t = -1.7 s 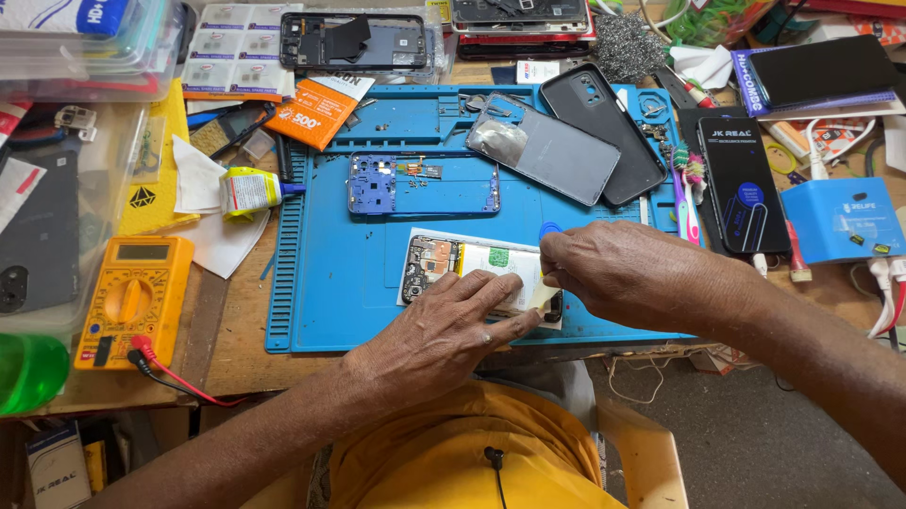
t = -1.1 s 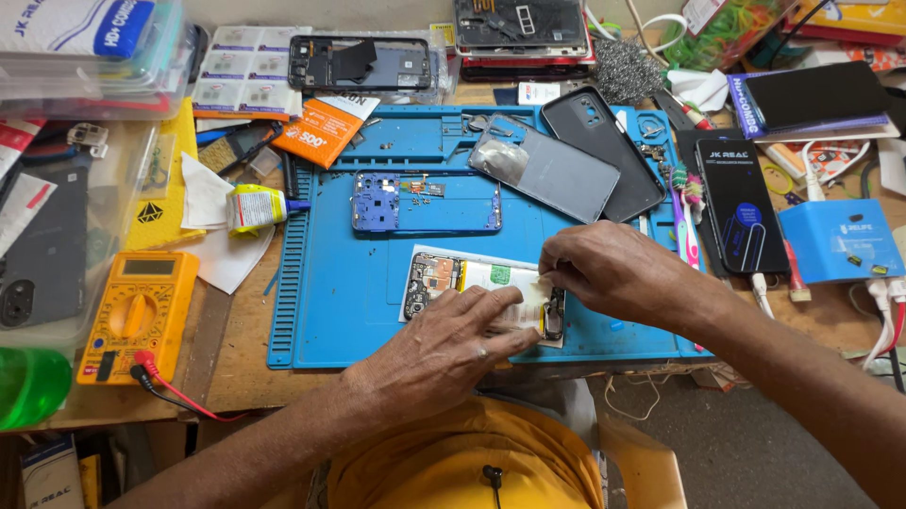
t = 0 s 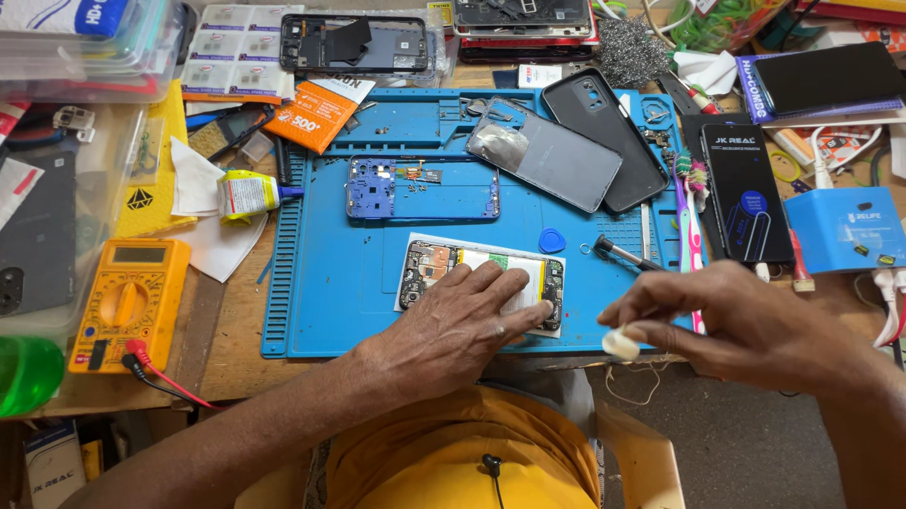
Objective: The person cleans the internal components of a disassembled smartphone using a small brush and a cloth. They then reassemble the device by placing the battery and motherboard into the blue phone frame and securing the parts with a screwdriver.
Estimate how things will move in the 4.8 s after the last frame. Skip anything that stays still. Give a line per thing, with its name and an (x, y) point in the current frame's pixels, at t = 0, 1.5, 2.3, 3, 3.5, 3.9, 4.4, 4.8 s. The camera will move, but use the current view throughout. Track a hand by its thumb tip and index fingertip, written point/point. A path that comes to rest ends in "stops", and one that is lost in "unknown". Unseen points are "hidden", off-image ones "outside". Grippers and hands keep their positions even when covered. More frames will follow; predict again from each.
small pale cloth scrap: (620, 344) (540, 291) (541, 274) (544, 292) (535, 301) (529, 301) (541, 297) (542, 297)
left hand: (508, 332)/(552, 303) (487, 369)/(544, 316) (484, 380)/(543, 322) (512, 308)/(542, 266) (526, 284)/(568, 274) (535, 286)/(560, 271) (517, 298)/(539, 279) (521, 314)/(538, 269)
right hand: (633, 341)/(615, 334) (538, 302)/(549, 271) (532, 275)/(552, 248) (538, 385)/(547, 302) (546, 374)/(550, 320) (547, 372)/(548, 322) (546, 374)/(550, 321) (547, 373)/(554, 316)

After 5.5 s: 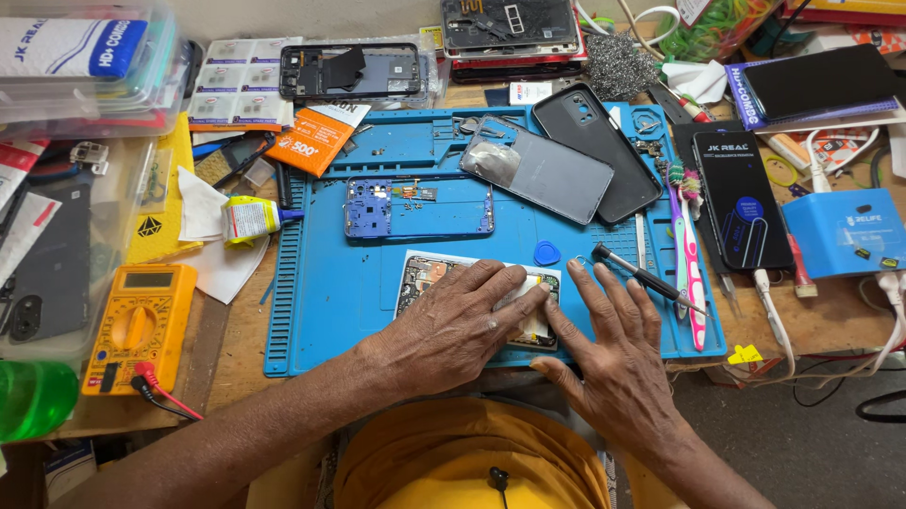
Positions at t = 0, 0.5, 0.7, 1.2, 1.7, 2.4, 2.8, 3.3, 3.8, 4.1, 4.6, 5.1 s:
small pale cloth scrap: (529, 297) (532, 308) (536, 308) (533, 313) (534, 306) (534, 310) (533, 313) (530, 306) (530, 309) (529, 311) stops
left hand: (511, 334)/(537, 288) (514, 338)/(527, 283) (517, 335)/(529, 286) (518, 342)/(527, 286) (509, 333)/(526, 291) (503, 326)/(528, 284) (503, 327)/(526, 284) (514, 334)/(530, 288) (515, 316)/(525, 285) (530, 291)/(527, 288) (541, 296)/(534, 287) (539, 296)/(534, 288)
right hand: (534, 366)/(544, 305) (610, 338)/(619, 302) (588, 353)/(595, 318) (545, 354)/(542, 311) (551, 300)/(552, 289) (551, 309)/(549, 288) (560, 309)/(559, 292) (548, 295)/(555, 285) (548, 298)/(554, 289) (552, 309)/(553, 287) stops

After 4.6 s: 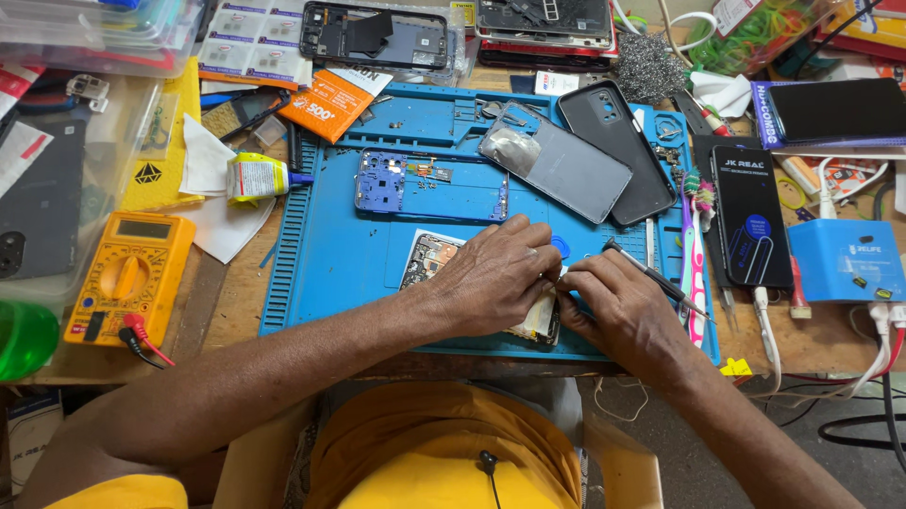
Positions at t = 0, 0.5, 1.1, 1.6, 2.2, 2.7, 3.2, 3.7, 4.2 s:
small pale cloth scrap: (542, 308) (539, 311) (536, 313) (540, 311) (609, 306) (603, 308) (603, 305) (610, 320) hidden
left hand: (553, 290)/(547, 281) (551, 290)/(546, 282) (546, 285)/(546, 276) (508, 323)/(530, 302) (508, 327)/(546, 307) (519, 331)/(541, 275) (506, 380)/(554, 328) (509, 388)/(551, 322) (525, 437)/(537, 408)
right hand: (560, 304)/(568, 284) (563, 305)/(565, 287) (559, 325)/(562, 303) (561, 316)/(567, 303) (623, 309)/(623, 308) (617, 311)/(618, 310) (618, 306)/(619, 307) (630, 321)/(629, 319) (535, 439)/(533, 431)

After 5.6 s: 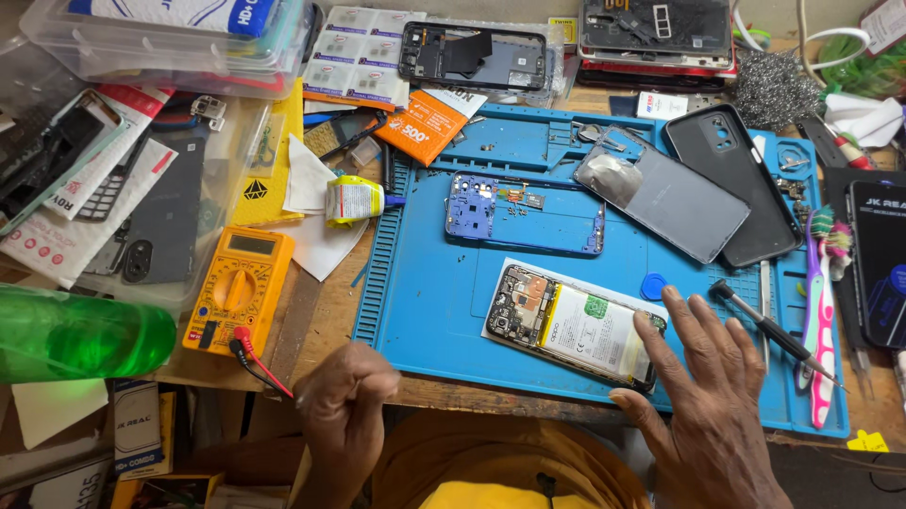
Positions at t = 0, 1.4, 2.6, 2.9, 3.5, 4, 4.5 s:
blue phone frame: (525, 216) (525, 216) (540, 243) (556, 239) (544, 243) (492, 244) (490, 245)
black precision screwdriver: (773, 332) (773, 332) (773, 332) (773, 332) (821, 257) (653, 229) (620, 241)
left hand: (393, 363)/(393, 373) (481, 409)/(481, 324) (457, 219)/(471, 196) (473, 220)/(486, 205) (461, 241)/(471, 205) (418, 242)/(424, 208) (419, 243)/(424, 209)
right hand: (615, 402)/(639, 324) (596, 342)/(611, 278) (615, 312)/(600, 281) (811, 303)/(809, 287) (808, 266)/(812, 234) (627, 248)/(660, 212) (595, 261)/(624, 224)

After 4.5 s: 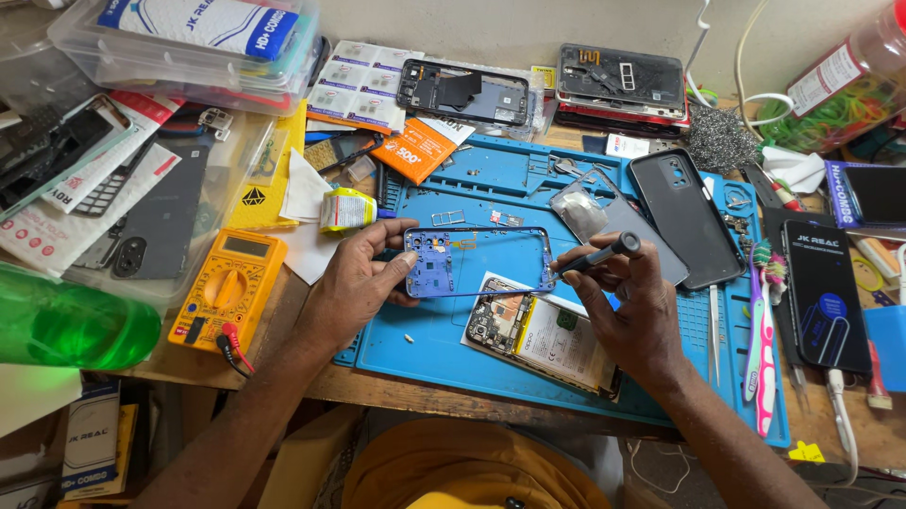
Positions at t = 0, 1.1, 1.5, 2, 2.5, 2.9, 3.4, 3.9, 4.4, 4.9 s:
black precision screwdriver: (596, 257) (588, 260) (594, 251) (595, 255) (636, 247) (616, 246) (611, 247) (597, 249) (630, 240) (616, 241)
left hand: (414, 256)/(419, 226) (415, 254)/(419, 224) (416, 254)/(420, 224) (419, 247)/(426, 218) (423, 251)/(429, 221) (419, 250)/(429, 222) (421, 250)/(429, 222) (426, 249)/(436, 220) stops
right hand: (573, 278)/(599, 244) (573, 272)/(583, 252) (578, 264)/(591, 246) (576, 269)/(591, 250) (609, 258)/(627, 239) (595, 257)/(612, 238) (591, 260)/(605, 241) (578, 265)/(591, 244) (605, 250)/(618, 236) (591, 254)/(604, 238)

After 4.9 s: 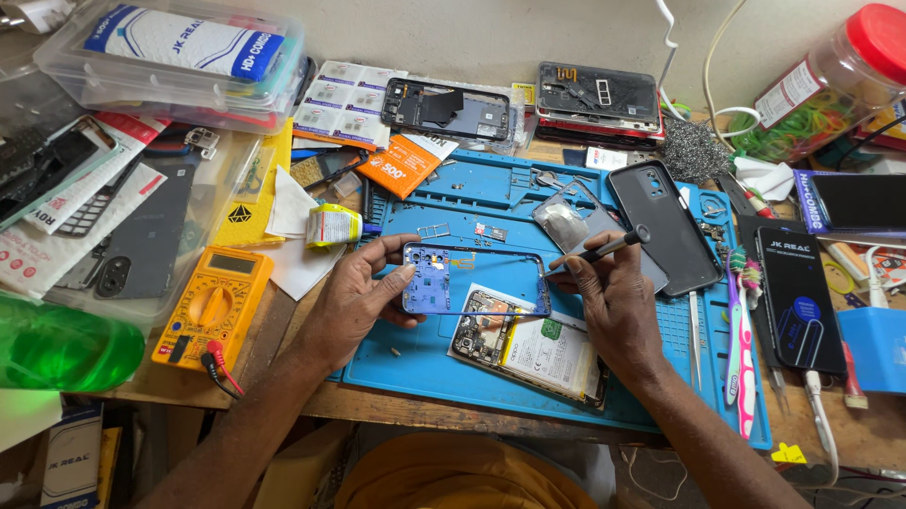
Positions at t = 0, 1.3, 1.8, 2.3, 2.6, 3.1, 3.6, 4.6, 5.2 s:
blue phone frame: (476, 280) (477, 284) (476, 286) (481, 286) (481, 288) (472, 292) (452, 302) stops
black precision screwdriver: (599, 252) (580, 244) (610, 242) (602, 249) (591, 264) (605, 250) (600, 241) (561, 256) (542, 246)
left hand: (411, 270)/(422, 242) (413, 273)/(424, 244) (412, 277)/(423, 247) (409, 279)/(420, 250) (419, 282)/(402, 221) (524, 334)/(535, 261) (503, 330)/(503, 270) (498, 327)/(501, 275) (505, 331)/(499, 271)
right hand: (575, 264)/(587, 249) (557, 263)/(570, 246) (587, 247)/(594, 240) (589, 271)/(575, 273) (563, 286)/(557, 283) (599, 254)/(573, 263) (568, 262)/(573, 240) (535, 279)/(545, 259) (516, 275)/(535, 256)

